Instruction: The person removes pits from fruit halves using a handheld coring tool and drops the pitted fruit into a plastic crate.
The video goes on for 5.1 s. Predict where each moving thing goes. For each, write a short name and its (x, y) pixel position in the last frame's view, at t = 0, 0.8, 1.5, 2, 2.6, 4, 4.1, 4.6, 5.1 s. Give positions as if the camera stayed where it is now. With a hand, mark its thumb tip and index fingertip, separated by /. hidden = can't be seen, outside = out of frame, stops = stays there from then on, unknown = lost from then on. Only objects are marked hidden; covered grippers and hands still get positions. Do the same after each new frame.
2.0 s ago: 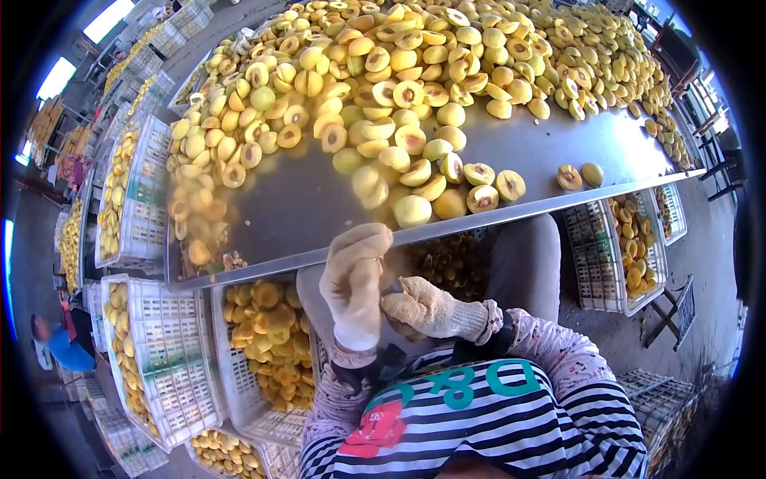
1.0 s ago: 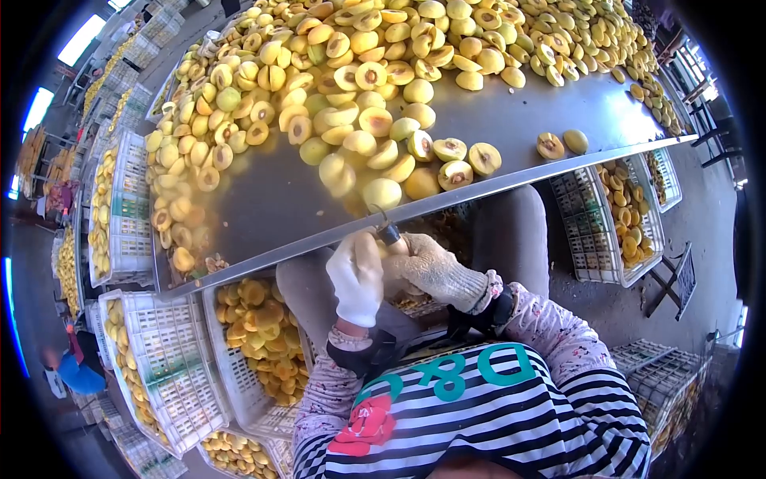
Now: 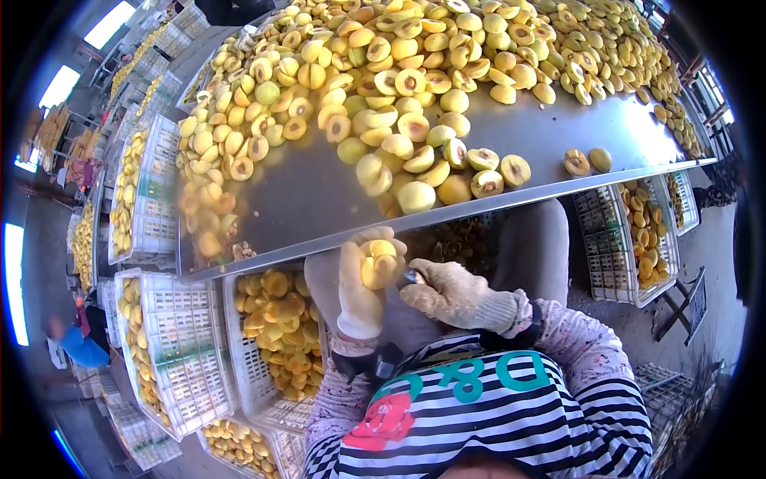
metal coring tool: (410, 277) (415, 281) (414, 270) (399, 279) (399, 283) (443, 264) (426, 271) (431, 261) (444, 259)
yellow peach half: (378, 263) (403, 248) (404, 248) (397, 256) (396, 258) hidden hidden hidden hidden
white plastic crate of pitted peaches: (278, 341) (278, 341) (278, 341) (278, 341) (278, 341) (253, 354) (253, 349) (272, 346) (283, 345)
left hand: (342, 241)/(385, 235) (387, 236)/(407, 214) (402, 223)/(420, 207) (378, 229)/(391, 203) (370, 218)/(385, 187) (284, 277)/(274, 273) (290, 265)/(273, 255) (299, 334)/(288, 320) (259, 296)/(239, 287)
right hand: (402, 296)/(404, 281) (409, 299)/(408, 312) (407, 282)/(431, 304) (409, 273)/(422, 308) (405, 275)/(426, 311) (436, 275)/(442, 283) (423, 285)/(430, 287) (424, 270)/(433, 275) (432, 273)/(442, 274)

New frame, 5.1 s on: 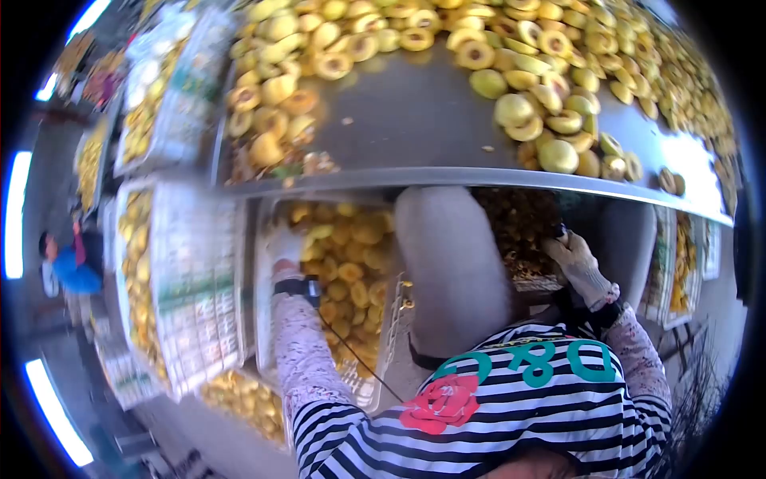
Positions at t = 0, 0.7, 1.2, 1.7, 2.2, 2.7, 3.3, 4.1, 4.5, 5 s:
metal coring tool: (559, 230) (597, 213) (675, 231) (685, 290) (681, 277) (675, 286) (682, 280) (665, 244) (662, 225) (620, 213)
left hand: (306, 228)/(280, 213) (377, 301)/(358, 278) (554, 302)/(566, 279) (531, 221)/(525, 212) (509, 210)/(505, 200) (459, 175)/(451, 172) (466, 178)/(456, 174) (589, 238)/(586, 222) (547, 194)/(553, 168) (275, 128)/(240, 117)
right hand: (547, 242)/(549, 245) (586, 215)/(586, 233) (668, 236)/(660, 250) (674, 286)/(675, 290) (665, 267)/(668, 269) (662, 280)/(667, 268) (667, 269)/(670, 269) (652, 248)/(654, 250) (650, 232)/(652, 230) (601, 233)/(602, 233)

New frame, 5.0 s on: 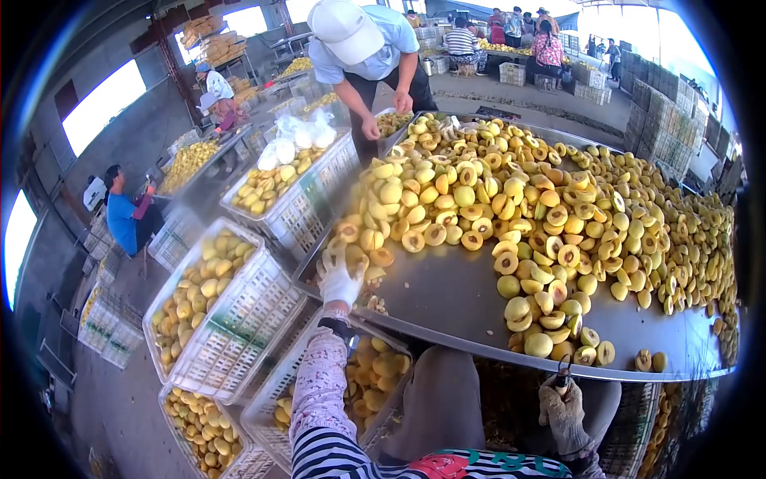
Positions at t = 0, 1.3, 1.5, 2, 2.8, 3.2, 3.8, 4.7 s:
metal coring tool: (563, 380) (538, 390) (543, 385) (532, 387) (535, 389) (531, 389) (533, 385) (516, 378)
yellow peach half: hidden hidden hidden hidden (502, 252) (481, 272) (500, 360) (516, 360)
left hand: (362, 267)/(343, 246) (509, 319)/(512, 298) (474, 279)/(472, 262) (495, 285)/(485, 261) (470, 242)/(472, 220) (488, 274)/(486, 264) (492, 336)/(510, 338) (513, 336)/(523, 328)
right hand: (544, 392)/(545, 392) (525, 398)/(528, 400) (530, 396)/(531, 396) (521, 403)/(520, 403) (525, 402)/(522, 402) (522, 400)/(520, 402) (533, 399)/(520, 403) (511, 384)/(499, 389)

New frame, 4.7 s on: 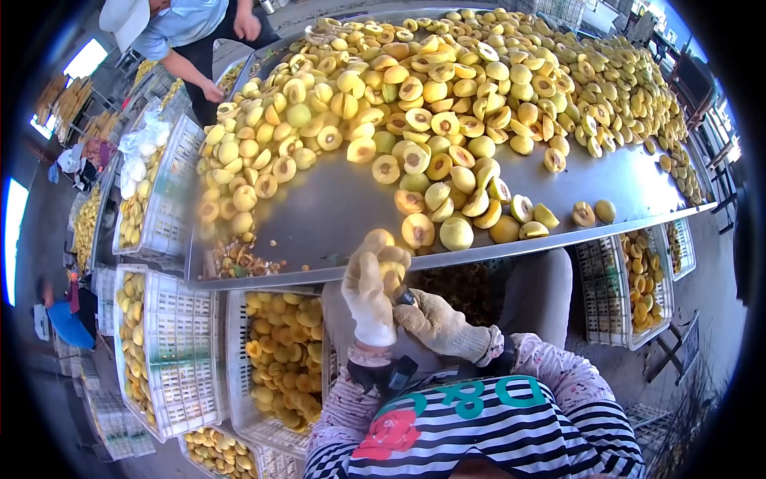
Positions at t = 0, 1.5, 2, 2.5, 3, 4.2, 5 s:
metal coring tool: (405, 296) (428, 296) (460, 291) (456, 290) (443, 287) (428, 300) (448, 300)
orange-yellow peach half: (379, 239) (379, 239) (407, 233) (425, 284) hidden hidden hidden
yellow peach half: hidden hidden hidden hidden (236, 226) (420, 282) (426, 287)
left hand: (368, 254)/(381, 238) (329, 278)/(327, 260) (404, 240)/(409, 208) (397, 264)/(425, 252) (240, 231)/(230, 218) (393, 269)/(422, 259) (407, 269)/(426, 252)
right hand: (396, 307)/(394, 313) (426, 303)/(437, 327) (461, 310)/(453, 320) (449, 306)/(441, 307) (438, 304)/(443, 314) (422, 312)/(415, 316) (444, 316)/(448, 332)

